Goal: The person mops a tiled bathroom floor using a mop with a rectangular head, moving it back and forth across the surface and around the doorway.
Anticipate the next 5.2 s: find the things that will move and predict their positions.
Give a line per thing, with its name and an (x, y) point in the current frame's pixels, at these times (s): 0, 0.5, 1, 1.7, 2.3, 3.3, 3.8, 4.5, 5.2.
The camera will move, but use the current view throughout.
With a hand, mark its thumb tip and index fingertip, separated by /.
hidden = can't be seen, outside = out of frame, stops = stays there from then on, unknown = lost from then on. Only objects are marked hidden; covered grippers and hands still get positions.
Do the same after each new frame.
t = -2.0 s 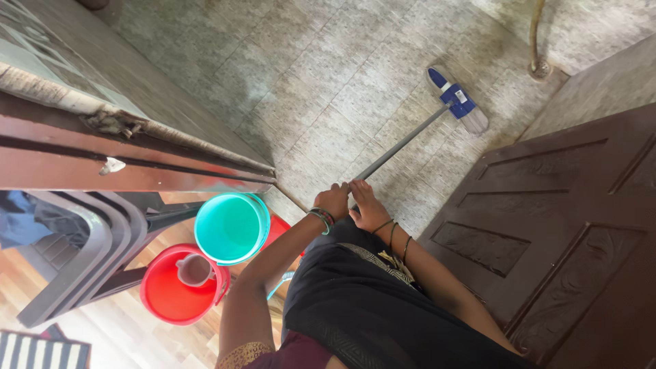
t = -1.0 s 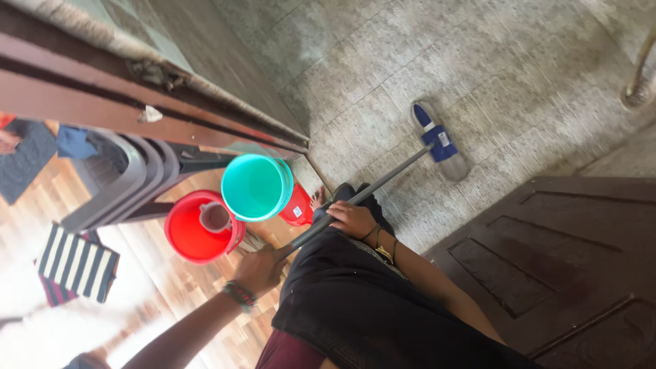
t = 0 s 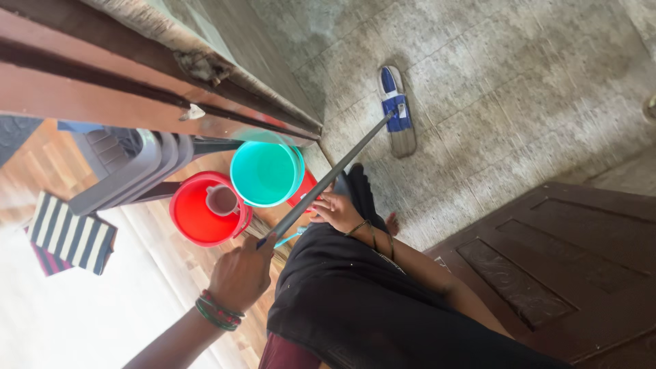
flat mop with blue head and grey handle: (348, 157) (369, 142) (413, 99) (397, 130) (441, 112) (444, 118) (438, 104) (430, 142) (431, 116)
left hand: (269, 255)/(272, 236) (308, 247)/(305, 232) (375, 187)/(372, 163) (368, 214)/(366, 207) (427, 159)/(415, 155) (437, 196)/(434, 195) (427, 184)/(424, 185) (424, 227)/(419, 228) (416, 215)/(427, 213)
right hand: (318, 207)/(311, 195) (329, 213)/(326, 192) (371, 179)/(375, 153) (359, 184)/(360, 176) (425, 189)/(437, 176) (412, 242)/(430, 223) (405, 228)/(419, 214) (399, 288)/(420, 267) (411, 249)/(422, 229)

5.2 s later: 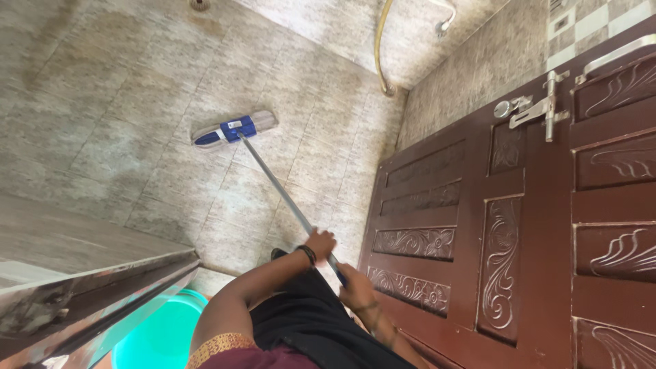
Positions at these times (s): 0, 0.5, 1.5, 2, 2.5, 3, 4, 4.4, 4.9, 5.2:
flat mop with blue head and grey handle: (274, 180) (269, 168) (324, 232) (266, 162) (291, 202) (278, 188) (265, 146) (257, 144) (271, 150) (291, 183)
left hand: (326, 253)/(332, 245) (308, 232)/(311, 227) (368, 287)/(371, 274) (306, 217)/(311, 209) (349, 257)/(351, 252) (344, 245)/(346, 239) (296, 204)/(303, 193) (303, 203)/(306, 198) (306, 186)/(312, 176) (330, 221)/(330, 213)
right hand: (344, 285)/(337, 264) (326, 271)/(318, 245) (405, 329)/(406, 305) (332, 250)/(325, 228) (385, 291)/(377, 266) (376, 280)/(370, 257) outside (571, 274)/(600, 265) (332, 238)/(349, 203) (356, 262)/(362, 237)

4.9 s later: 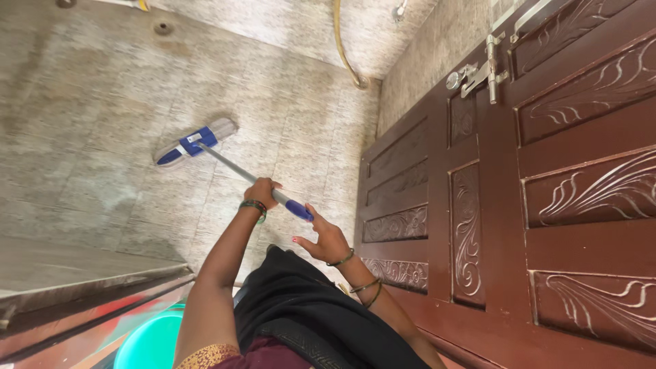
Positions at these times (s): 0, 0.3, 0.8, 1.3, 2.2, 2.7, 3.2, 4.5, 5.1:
flat mop with blue head and grey handle: (236, 168) (250, 196) (278, 220) (284, 216) (264, 225) (243, 202) (214, 179) (188, 217) (202, 230)
left hand: (276, 197)/(281, 187) (304, 226)/(302, 218) (339, 252)/(341, 242) (345, 255)/(347, 246) (323, 262)/(325, 255) (301, 237)/(300, 231) (273, 217)/(274, 209) (259, 236)/(259, 229) (278, 235)/(272, 228)
right hand: (295, 241)/(308, 204) (314, 259)/(316, 234) (460, 243)/(477, 213) (481, 207)/(490, 180) (357, 281)/(354, 270) (325, 268)/(319, 250) (300, 239)/(285, 222) (293, 256)/(275, 247) (315, 250)/(289, 241)

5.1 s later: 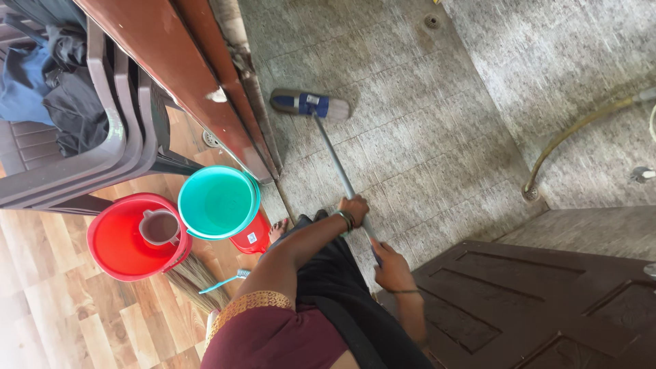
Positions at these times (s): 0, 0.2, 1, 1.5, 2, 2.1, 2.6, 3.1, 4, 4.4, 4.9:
flat mop with blue head and grey handle: (335, 160) (335, 184) (334, 137) (325, 116) (345, 184) (348, 181) (335, 145) (315, 125) (351, 190) (337, 165) (337, 144)
left hand: (360, 222)/(362, 214) (366, 243)/(370, 234) (350, 201)/(356, 195) (336, 177)/(344, 170) (370, 237)/(378, 228) (373, 237)/(380, 230) (351, 207)/(356, 201) (332, 172)/(335, 167) (364, 243)/(373, 231) (337, 214)/(346, 210) (335, 197)/(343, 190)
right hand: (378, 266)/(373, 238) (393, 293)/(384, 262) (360, 227)/(363, 212) (342, 209)/(340, 197) (392, 262)/(394, 254) (402, 257)/(402, 248) (361, 226)/(357, 219) (322, 203)/(313, 198) (370, 278)/(361, 278) (323, 260)/(312, 260) (321, 232)/(315, 230)

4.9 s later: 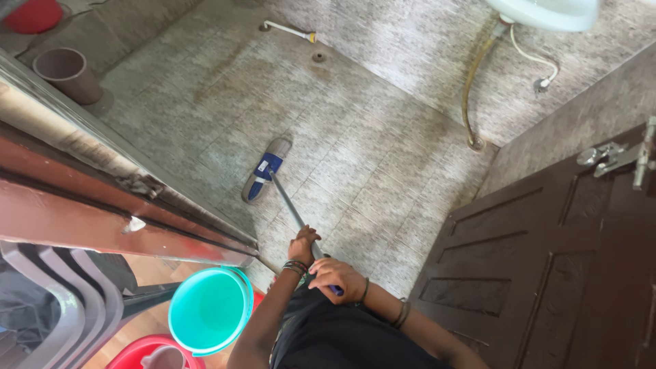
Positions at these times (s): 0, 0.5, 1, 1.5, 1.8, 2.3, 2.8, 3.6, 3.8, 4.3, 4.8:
flat mop with blue head and grey handle: (290, 205) (346, 246) (352, 253) (311, 198) (301, 204) (291, 221) (295, 272) (314, 196) (314, 193) (290, 246) (312, 207)
left hand: (318, 248)/(321, 237) (396, 276)/(384, 275) (377, 296)/(383, 286) (323, 245)/(331, 231) (296, 258)/(302, 258) (294, 298)/(299, 309) outside (314, 280)/(311, 266) (314, 273)/(302, 263) outside/(236, 348) (277, 296)/(279, 277)
right hand: (318, 286)/(312, 287) (415, 304)/(405, 296) (409, 352)/(406, 361) (339, 294)/(324, 289) (297, 288)/(295, 279) (307, 312)/(286, 276) (300, 349)/(281, 338) (313, 287)/(304, 254) (312, 277)/(305, 248) (265, 317)/(257, 307) (299, 282)/(290, 255)

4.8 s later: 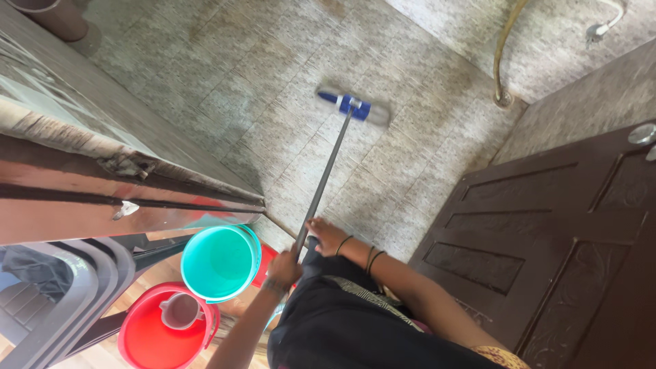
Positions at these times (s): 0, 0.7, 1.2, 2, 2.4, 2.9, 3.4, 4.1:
flat mop with blue head and grey handle: (327, 171) (328, 171) (316, 214) (350, 153) (341, 181) (334, 203) (359, 137) (328, 202)
left hand: (294, 264)/(295, 244) (296, 265)/(292, 239) (275, 344)/(267, 321) (322, 241)/(316, 229) (303, 290)/(298, 267) (290, 329)/(288, 305) (329, 220)/(329, 201) (277, 316)/(276, 290)
right hand: (316, 249)/(306, 223) (314, 247)/(307, 219) (300, 276)/(289, 264) (322, 242)/(313, 219) (311, 272)/(298, 264) (306, 287)/(294, 279) (330, 224)/(326, 194) (314, 264)/(305, 235)

